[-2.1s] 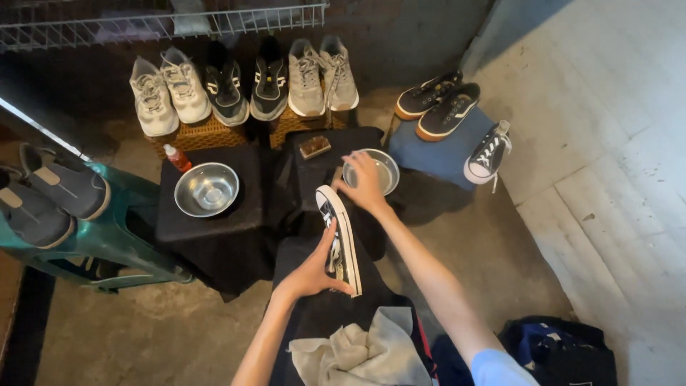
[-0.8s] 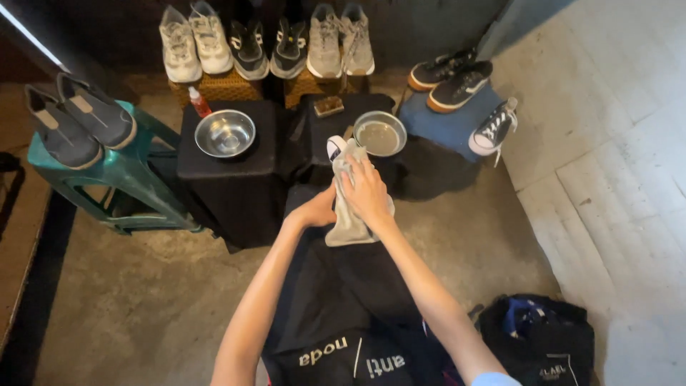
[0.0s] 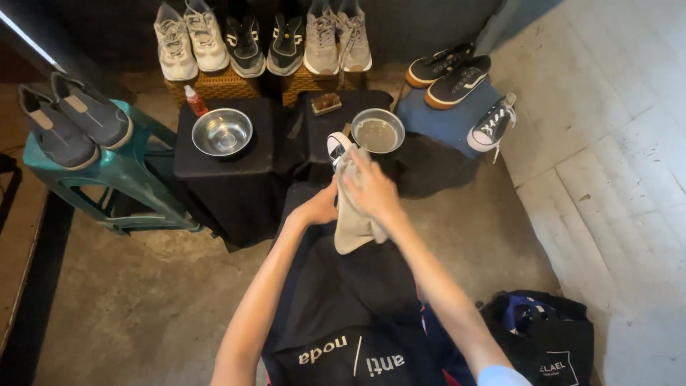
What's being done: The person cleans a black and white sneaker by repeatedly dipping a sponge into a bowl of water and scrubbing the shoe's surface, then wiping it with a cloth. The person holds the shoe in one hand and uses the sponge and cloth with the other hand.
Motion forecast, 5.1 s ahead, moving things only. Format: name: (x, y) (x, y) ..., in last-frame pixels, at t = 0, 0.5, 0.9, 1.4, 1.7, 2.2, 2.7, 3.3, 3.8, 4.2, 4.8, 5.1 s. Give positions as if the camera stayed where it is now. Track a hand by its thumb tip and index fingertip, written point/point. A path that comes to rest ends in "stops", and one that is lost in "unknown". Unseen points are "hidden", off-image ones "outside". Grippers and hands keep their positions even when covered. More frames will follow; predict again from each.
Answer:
black and white canvas sneaker: (340, 153) (339, 176) (332, 176) (346, 175) (348, 179) (351, 182) (353, 185) (342, 185) (350, 184) (353, 178) (351, 174) (353, 171)
light grey cloth: (355, 212) (358, 221) (357, 223) (379, 268) (353, 286) (361, 286) stops
wooden scrub brush: (347, 129) (347, 129) (347, 129) (347, 129) (347, 129) (347, 129) (347, 129) (347, 129) (354, 104) (380, 120) stops
left hand: (359, 218)/(350, 160) (340, 229)/(338, 165) (343, 189)/(310, 156) (360, 190)/(315, 136) (365, 193)/(321, 138) (365, 190)/(331, 145) (364, 185)/(334, 143) (353, 192)/(324, 145) (363, 192)/(335, 145) (370, 186)/(334, 132) (366, 181)/(346, 130) (370, 183)/(351, 129)
right hand: (344, 178)/(350, 152) (343, 230)/(356, 201) (343, 235)/(353, 207) (366, 284)/(368, 262) (362, 304)/(353, 267) (355, 241)/(368, 203) (385, 166)/(386, 157) (337, 156)/(338, 125) (345, 134)/(354, 102) (367, 142)/(382, 122) (363, 132)/(384, 107) (364, 137)/(384, 111)

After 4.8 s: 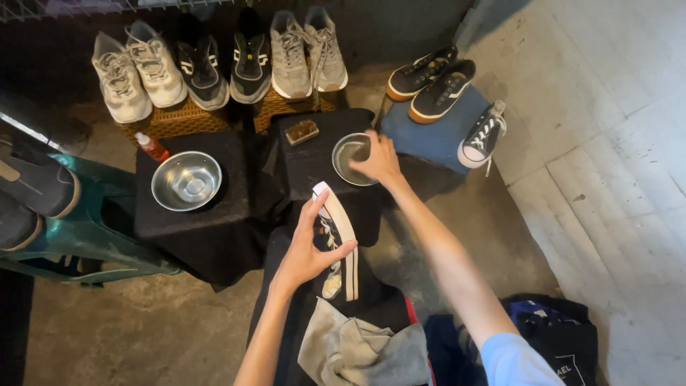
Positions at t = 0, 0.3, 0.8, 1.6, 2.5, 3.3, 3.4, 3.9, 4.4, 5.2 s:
black and white canvas sneaker: (337, 240) (339, 239) (343, 240) (349, 243) (352, 259) (353, 258) (353, 255) stops
wooden scrub brush: (361, 153) (361, 155) (368, 155) (376, 150) (378, 264) (373, 243) (377, 239) (374, 249) (378, 248) (369, 248)
left hand: (355, 247)/(326, 189) (360, 250)/(331, 189) (366, 252)/(336, 191) (373, 255)/(349, 190) (375, 270)/(357, 196) (379, 272)/(358, 195) (379, 272)/(358, 194) (373, 271)/(356, 195) (373, 269)/(354, 185) (372, 262)/(352, 195)
right hand: (346, 164)/(366, 134) (347, 170)/(365, 139) (353, 167)/(374, 139) (359, 157)/(384, 135) (380, 279)/(372, 242) (371, 259)/(359, 203) (372, 256)/(367, 199) (380, 275)/(360, 224) (380, 279)/(366, 220) (364, 278)/(361, 204)

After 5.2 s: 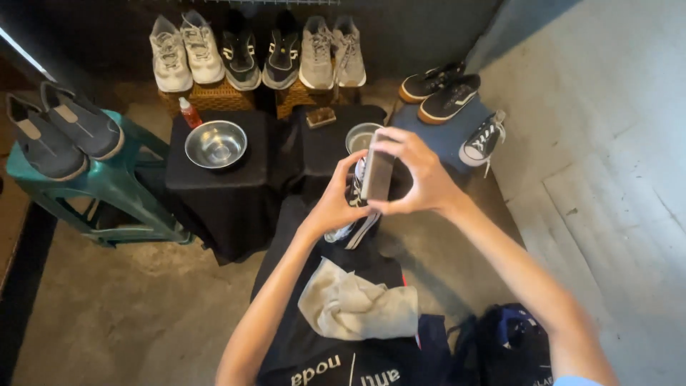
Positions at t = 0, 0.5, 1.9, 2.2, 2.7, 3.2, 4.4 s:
black and white canvas sneaker: (357, 199) (366, 196) (365, 194) (365, 190) (368, 188) (363, 183) (354, 182)
wooden scrub brush: (377, 170) (389, 139) (381, 145) (380, 142) (374, 138) (377, 126) (381, 162)
left hand: (376, 210)/(365, 150) (389, 206)/(373, 147) (389, 206)/(366, 146) (390, 209)/(365, 148) (387, 206)/(362, 148) (387, 195)/(356, 132) (373, 195)/(361, 131)
right hand: (369, 213)/(373, 146) (376, 173)/(388, 110) (372, 177)/(373, 118) (372, 177)/(369, 115) (365, 170)/(364, 113) (365, 155)/(371, 102) (377, 197)/(377, 134)

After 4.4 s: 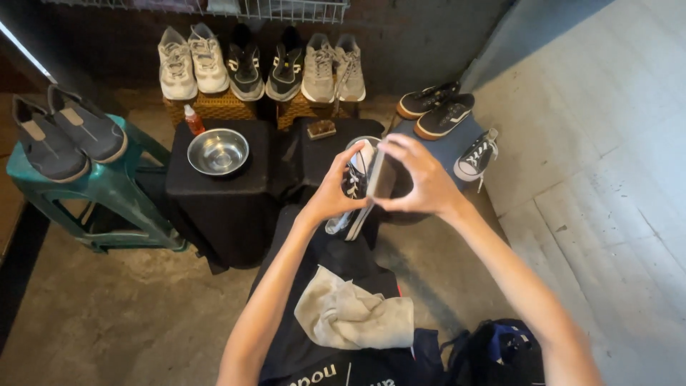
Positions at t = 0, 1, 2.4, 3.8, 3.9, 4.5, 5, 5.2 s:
wooden scrub brush: (382, 173) (382, 149) (381, 189) (384, 205) (390, 185) (390, 200) (389, 182) (384, 204)
right hand: (376, 205)/(378, 146) (374, 178)/(381, 126) (380, 216)/(374, 176) (388, 233)/(371, 204) (388, 213)/(377, 174) (393, 229)/(375, 200) (387, 216)/(383, 170) (386, 231)/(370, 200)

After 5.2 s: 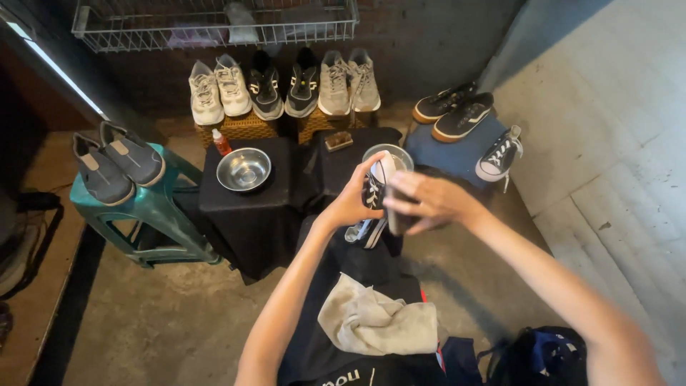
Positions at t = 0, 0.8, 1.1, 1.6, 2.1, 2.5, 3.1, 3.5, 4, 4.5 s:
wooden scrub brush: (399, 209) (402, 201) (402, 186) (400, 212) (407, 181) (400, 194) (410, 176) (399, 205) (409, 180) (405, 189)
right hand: (402, 235)/(384, 206) (403, 228)/(392, 189) (398, 220)/(394, 172) (404, 241)/(385, 210) (399, 213)/(400, 161) (402, 226)/(388, 183) (399, 215)/(398, 166) (391, 232)/(385, 189) (391, 205)/(414, 157) (387, 210)/(414, 170)

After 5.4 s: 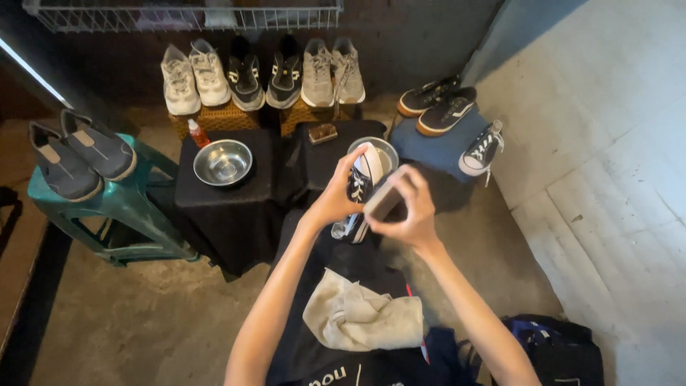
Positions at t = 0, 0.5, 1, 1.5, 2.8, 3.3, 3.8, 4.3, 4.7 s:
black and white canvas sneaker: (359, 191) (361, 194) (364, 195) (367, 196) (368, 202) (370, 199) (373, 193) (368, 193) (356, 189)
wooden scrub brush: (385, 199) (388, 181) (397, 159) (396, 146) (376, 158) (374, 152) (378, 141) (388, 142) (378, 173)
left hand: (373, 209)/(366, 144) (375, 212)/(368, 148) (382, 217)/(375, 151) (383, 216)/(374, 153) (395, 200)/(368, 144) (399, 204)/(361, 144) (398, 204)/(359, 150) (391, 196)/(355, 138) (374, 196)/(361, 140)
right hand: (364, 221)/(393, 178) (368, 206)/(395, 158) (374, 181)/(403, 132) (375, 168)/(400, 121) (366, 185)/(369, 131) (363, 181)/(366, 130) (364, 163)/(375, 123) (371, 169)/(386, 116) (366, 203)/(376, 148)

